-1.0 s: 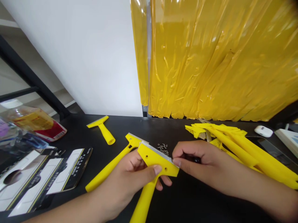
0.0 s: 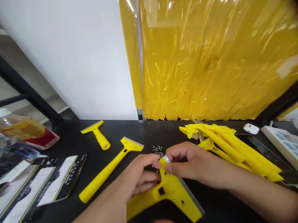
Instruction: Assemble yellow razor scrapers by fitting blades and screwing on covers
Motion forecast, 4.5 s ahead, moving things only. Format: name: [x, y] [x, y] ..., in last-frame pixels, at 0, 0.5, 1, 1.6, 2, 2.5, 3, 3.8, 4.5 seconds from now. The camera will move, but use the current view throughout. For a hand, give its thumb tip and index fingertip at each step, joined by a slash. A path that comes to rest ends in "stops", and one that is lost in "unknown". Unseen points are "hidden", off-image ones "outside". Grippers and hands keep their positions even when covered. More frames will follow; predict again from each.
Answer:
long yellow razor scraper: [157, 194] [157, 194] [136, 172] [136, 175] [137, 174] [141, 177] [139, 176] [145, 177] [142, 177]
left hand: [165, 204]/[165, 165] [168, 182]/[174, 182] [148, 150]/[149, 149] [149, 153]/[151, 151] [149, 153]/[152, 150] [151, 156]/[155, 154] [149, 153]/[152, 150] [156, 159]/[160, 157] [155, 157]/[160, 159]
right hand: [162, 172]/[176, 176] [164, 161]/[169, 167] [168, 164]/[164, 165] [167, 160]/[166, 162] [167, 159]/[164, 161] [164, 162]/[167, 162] [166, 153]/[172, 163] [161, 159]/[162, 162] [160, 156]/[161, 158]

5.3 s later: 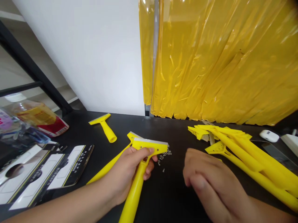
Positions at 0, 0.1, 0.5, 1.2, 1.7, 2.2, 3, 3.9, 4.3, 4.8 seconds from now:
small dark-handled screwdriver: hidden hidden hidden [175, 184] [179, 183] [201, 167] [195, 163] [194, 163] [192, 168] [189, 170]
small silver screw: [163, 170] [163, 170] [163, 170] [164, 168] [165, 170] [163, 160] [161, 156] [163, 156] [163, 156] [162, 158]
left hand: [153, 147]/[157, 160] [154, 149]/[157, 162] [155, 150]/[157, 162] [155, 149]/[156, 161] [155, 149]/[157, 160] [158, 153]/[160, 166] [158, 155]/[160, 168] [158, 155]/[160, 167] [162, 156]/[160, 166] [162, 156]/[158, 167]
right hand: [195, 173]/[195, 188] [202, 200]/[203, 203] [173, 177]/[179, 182] [167, 204]/[187, 208] [177, 194]/[190, 205] [203, 167]/[203, 175] [197, 166]/[196, 172] [194, 165]/[194, 172] [193, 172]/[195, 180] [191, 174]/[191, 181]

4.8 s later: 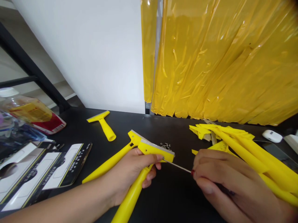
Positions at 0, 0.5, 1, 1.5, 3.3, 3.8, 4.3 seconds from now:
long yellow razor scraper: [142, 176] [143, 177] [150, 176] [148, 181] [152, 170] [150, 174] [148, 177]
small dark-handled screwdriver: [195, 173] [197, 171] [205, 171] [200, 171] [191, 163] [190, 163] [188, 160]
left hand: [163, 156]/[159, 168] [164, 157]/[160, 169] [165, 163]/[162, 175] [165, 166]/[162, 175] [165, 159]/[160, 171] stops
right hand: [196, 178]/[196, 185] [197, 171]/[198, 182] [200, 172]/[195, 177] [194, 172]/[192, 176] [193, 165]/[190, 167] [193, 161]/[189, 171] [191, 165]/[194, 172]

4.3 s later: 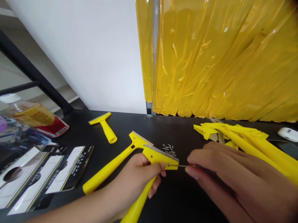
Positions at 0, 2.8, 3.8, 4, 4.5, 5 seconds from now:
long yellow razor scraper: [149, 182] [148, 182] [149, 172] [149, 171] [148, 169] [154, 178]
small dark-handled screwdriver: [192, 166] hidden [235, 137] [198, 159] [186, 164] [190, 158]
small silver screw: [168, 165] hidden [166, 153] [166, 149] [166, 149] [180, 166]
left hand: [166, 163]/[164, 176] [165, 163]/[164, 175] [152, 147]/[166, 159] [154, 146]/[158, 149] [147, 145]/[153, 153] [159, 151]/[163, 158]

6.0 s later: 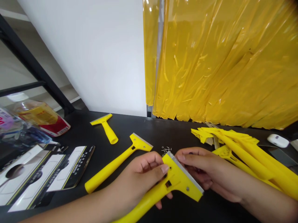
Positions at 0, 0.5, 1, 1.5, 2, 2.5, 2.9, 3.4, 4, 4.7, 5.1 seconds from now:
long yellow razor scraper: [161, 188] [158, 186] [161, 189] [159, 185] [164, 197] [166, 203] [159, 176] [147, 172] [145, 174] [153, 177] [156, 183]
small dark-handled screwdriver: [191, 154] [190, 155] [190, 156] [190, 156] [195, 154] [200, 152] [205, 150] [221, 182] [212, 198] [203, 188] [195, 179]
small silver screw: [188, 189] [186, 182] [188, 189] [186, 183] [195, 204] [201, 218] [185, 168] hidden hidden hidden hidden
small silver fastener: hidden hidden hidden hidden hidden hidden [187, 148] [191, 176] [179, 188] [175, 179] [174, 176]
left hand: [170, 167]/[168, 173] [169, 162]/[166, 167] [171, 167]/[170, 166] [168, 161]/[168, 161] [171, 172]/[172, 169] [172, 175]/[173, 174] [155, 147]/[174, 148] [153, 146]/[157, 132] [145, 150]/[161, 148] [163, 155]/[164, 147] [169, 161]/[166, 156]
right hand: [176, 157]/[184, 169] [178, 157]/[182, 168] [177, 164]/[174, 169] [174, 162]/[167, 166] unknown

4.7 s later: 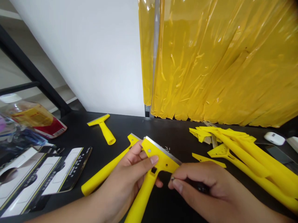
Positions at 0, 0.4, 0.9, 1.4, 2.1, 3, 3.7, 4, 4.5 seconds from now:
long yellow razor scraper: [151, 178] [153, 185] [154, 185] [155, 187] [154, 183] [158, 177] [159, 182] [165, 197] [162, 189]
small dark-handled screwdriver: [201, 188] [193, 179] [190, 178] [190, 180] [195, 163] [194, 149] [193, 153] [192, 155] [197, 151]
small silver screw: hidden hidden hidden hidden hidden [177, 171] [183, 178] [192, 199] [186, 186]
small silver fastener: [173, 179] [172, 176] [173, 175] [171, 177] [169, 169] hidden hidden hidden hidden
left hand: [161, 155]/[162, 147] [166, 162]/[163, 156] [169, 165]/[168, 156] [170, 169]/[171, 162] [152, 145]/[172, 164] [159, 158]/[164, 159] [163, 159]/[164, 165] [176, 185]/[172, 187] [172, 174]/[171, 179]
right hand: [173, 182]/[173, 201] [175, 177]/[177, 191] [178, 177]/[182, 190] [176, 177]/[186, 190] [173, 165]/[175, 175] [174, 148]/[166, 152] [179, 174]/[179, 173] [172, 165]/[175, 166] [174, 157]/[173, 158]

